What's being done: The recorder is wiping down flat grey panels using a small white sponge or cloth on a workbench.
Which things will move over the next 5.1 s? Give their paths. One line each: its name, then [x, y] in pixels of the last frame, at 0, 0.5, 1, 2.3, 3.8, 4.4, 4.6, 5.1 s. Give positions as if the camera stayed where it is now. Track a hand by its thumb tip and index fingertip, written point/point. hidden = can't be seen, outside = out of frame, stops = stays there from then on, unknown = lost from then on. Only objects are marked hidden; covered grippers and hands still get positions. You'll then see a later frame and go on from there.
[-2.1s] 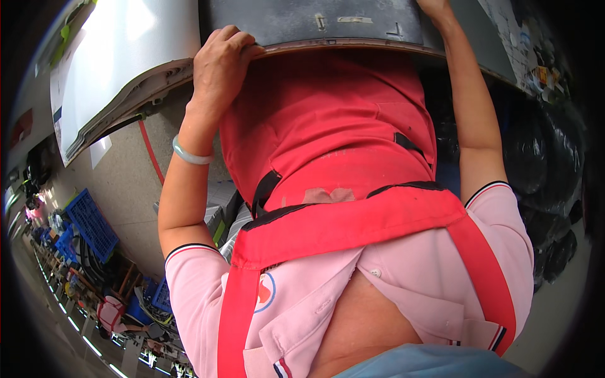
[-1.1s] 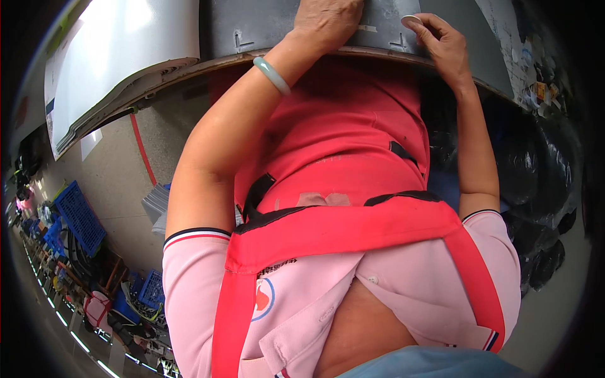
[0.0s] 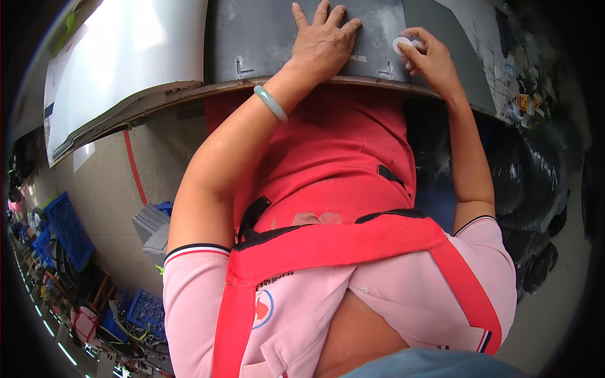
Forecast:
dark grey template panel with slots: [304, 33] [304, 33] [304, 33] [304, 33] [304, 33] [304, 33] [311, 22] [331, 17]
small round white chalk: [402, 44] outside outside outside [255, 62] [414, 12] [403, 15] [406, 5]
left hand: [352, 35]/[356, 20] [351, 39]/[358, 25] [351, 40]/[359, 26] [359, 43]/[363, 23] [366, 39]/[366, 21] [353, 32]/[356, 21] [371, 55]/[382, 40] [300, 72]/[306, 59]
right hand: [399, 44]/[398, 43] outside outside outside [257, 63]/[266, 49] [414, 13]/[410, 14] [402, 17]/[397, 16] [404, 5]/[399, 3]

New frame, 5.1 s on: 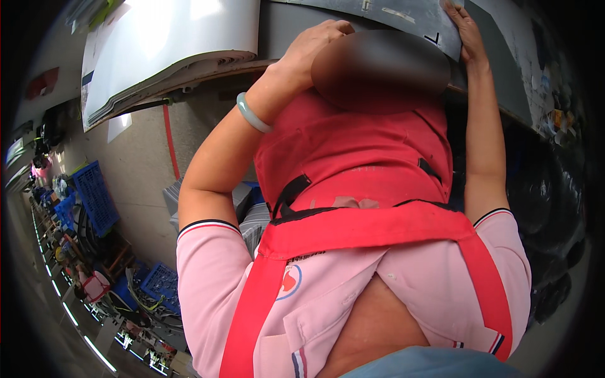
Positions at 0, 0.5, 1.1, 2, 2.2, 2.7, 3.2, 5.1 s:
dark grey template panel with slots: [378, 9] [376, 12] [378, 12] [386, 16] [386, 16] [387, 18] [387, 17] [432, 15]
small round white chalk: [448, 4] hidden hidden hidden hidden hidden hidden [504, 66]
large grey sheet with white back: [501, 66] [501, 66] [405, 52] [407, 54] [407, 54] [408, 56] [408, 55] outside
left hand: [349, 58]/[355, 46] [348, 54]/[351, 45] [371, 63]/[372, 50] [380, 54]/[379, 53] [379, 55]/[379, 53] [386, 58]/[378, 52] [379, 53]/[378, 53] outside
right hand: [446, 4]/[441, 2] [444, 3]/[439, 2] [443, 4]/[438, 4] [440, 4]/[437, 4] [440, 4]/[436, 4] [440, 5]/[436, 5] [439, 4]/[435, 4] [499, 58]/[482, 45]

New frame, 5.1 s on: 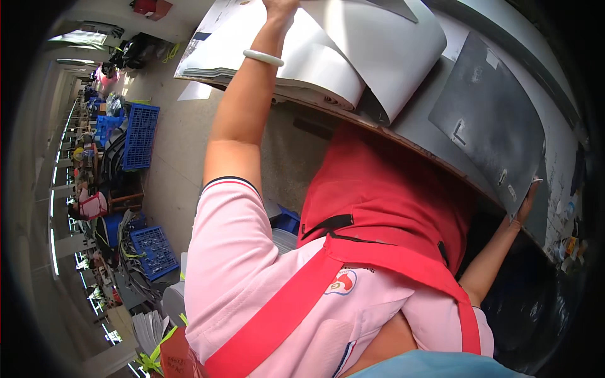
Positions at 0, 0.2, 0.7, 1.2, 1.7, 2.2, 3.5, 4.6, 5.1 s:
dark grey template panel with slots: [492, 118] [477, 110] [434, 108] [431, 124] [425, 127] [427, 127] [429, 104] stops
small round white chalk: [537, 179] [532, 158] [502, 119] [500, 128] hidden hidden [478, 166] [497, 99] [495, 92]
large grey sheet with white back: [378, 47] [272, 47] [286, 55] stops
left hand: outside [198, 50]/[197, 59] [232, 36]/[216, 28] [380, 126]/[385, 118] [379, 126]/[379, 119] [379, 126]/[376, 119] [451, 127]/[459, 117] [447, 132]/[458, 123] unknown
right hand: [534, 170]/[524, 155] [534, 169]/[524, 155] [504, 122]/[499, 120] [499, 128]/[499, 132] [496, 131]/[497, 136] [495, 130]/[497, 135] [477, 168]/[478, 164] [495, 100]/[496, 100] [493, 92]/[495, 93]

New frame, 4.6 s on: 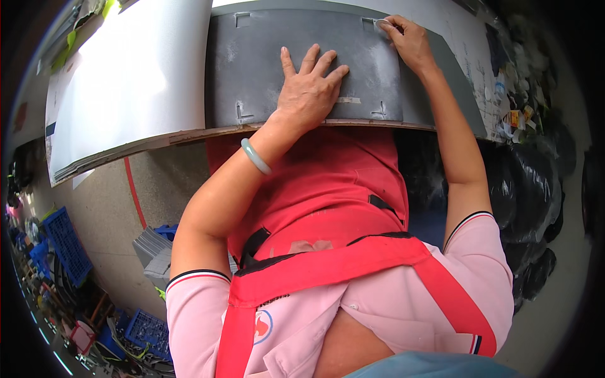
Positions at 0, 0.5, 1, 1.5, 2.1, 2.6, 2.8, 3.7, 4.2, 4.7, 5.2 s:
dark grey template panel with slots: [304, 66] [304, 66] [304, 66] [304, 66] [304, 66] [304, 66] [304, 66] [304, 66] [304, 66] [310, 69] [326, 53]
small round white chalk: [383, 23] [379, 16] [375, 11] [246, 8] [253, 11] [255, 96] [255, 97] [362, 33] [401, 40] [408, 33] [413, 33]
large grey sheet with white back: [456, 85] [456, 85] [456, 85] [456, 85] [456, 85] [456, 85] [456, 85] [456, 85] [456, 85] [456, 85] [344, 82]
right hand: [382, 24]/[382, 24] [376, 17]/[379, 17] [370, 10]/[372, 6] [246, 6]/[251, 4] [249, 4]/[253, 4] [248, 88]/[255, 84] [247, 96]/[252, 90] [359, 35]/[361, 31] [398, 42]/[403, 39] [404, 38]/[395, 33] [414, 32]/[393, 26]

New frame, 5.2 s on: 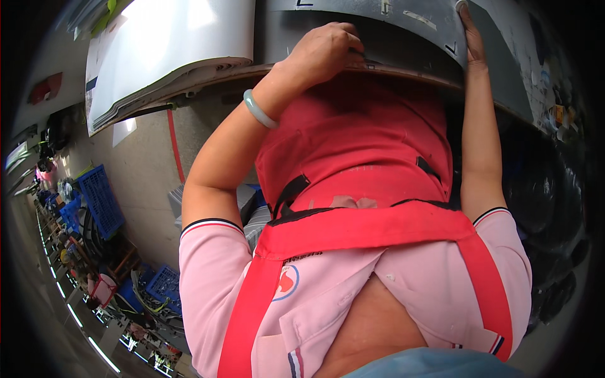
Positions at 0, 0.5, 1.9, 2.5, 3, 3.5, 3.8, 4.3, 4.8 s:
dark grey template panel with slots: [378, 9] [387, 2] [380, 5] [371, 29] [362, 38] [361, 40] [361, 37] [359, 37] [357, 20]
small round white chalk: [461, 6] [487, 12] [463, 9] [447, 13] hidden hidden hidden hidden [451, 22]
large grey sheet with white back: [397, 49] [367, 38] [174, 44] [178, 34] stops
left hand: [361, 61]/[360, 49] [466, 65]/[469, 60] [113, 98]/[98, 110] [320, 56]/[317, 41] [314, 58]/[311, 46] [313, 59]/[310, 50] [311, 60]/[308, 51] [325, 58]/[322, 47] [384, 31]/[381, 28]
right hand: [462, 5]/outside [486, 11]/outside [463, 11]/[454, 8] [445, 10]/[448, 16] [442, 15]/[443, 20] [442, 16]/[445, 22] [438, 16]/[441, 22] [440, 18]/[443, 22] [450, 24]/[448, 22]

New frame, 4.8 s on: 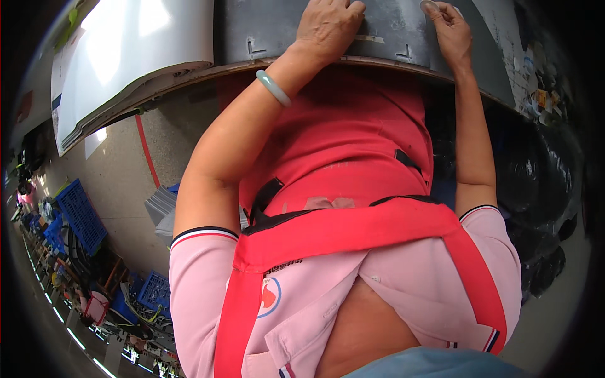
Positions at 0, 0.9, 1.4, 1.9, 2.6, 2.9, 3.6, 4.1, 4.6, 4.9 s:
small round white chalk: [427, 6] [416, 48] outside outside outside outside outside outside [268, 46] [263, 40]
left hand: [353, 17]/[349, 15] [361, 13]/[364, 1] [354, 19]/[364, 3] [356, 18]/[365, 3] [359, 17]/[367, 3] [366, 21]/[370, 4] [365, 21]/[371, 2] [367, 20]/[369, 5] [375, 22]/[374, 0] [377, 18]/[375, 0]
right hand: [426, 8]/[423, 6] [412, 45]/[414, 41] outside outside outside outside outside outside [259, 41]/[265, 35] [259, 46]/[262, 34]

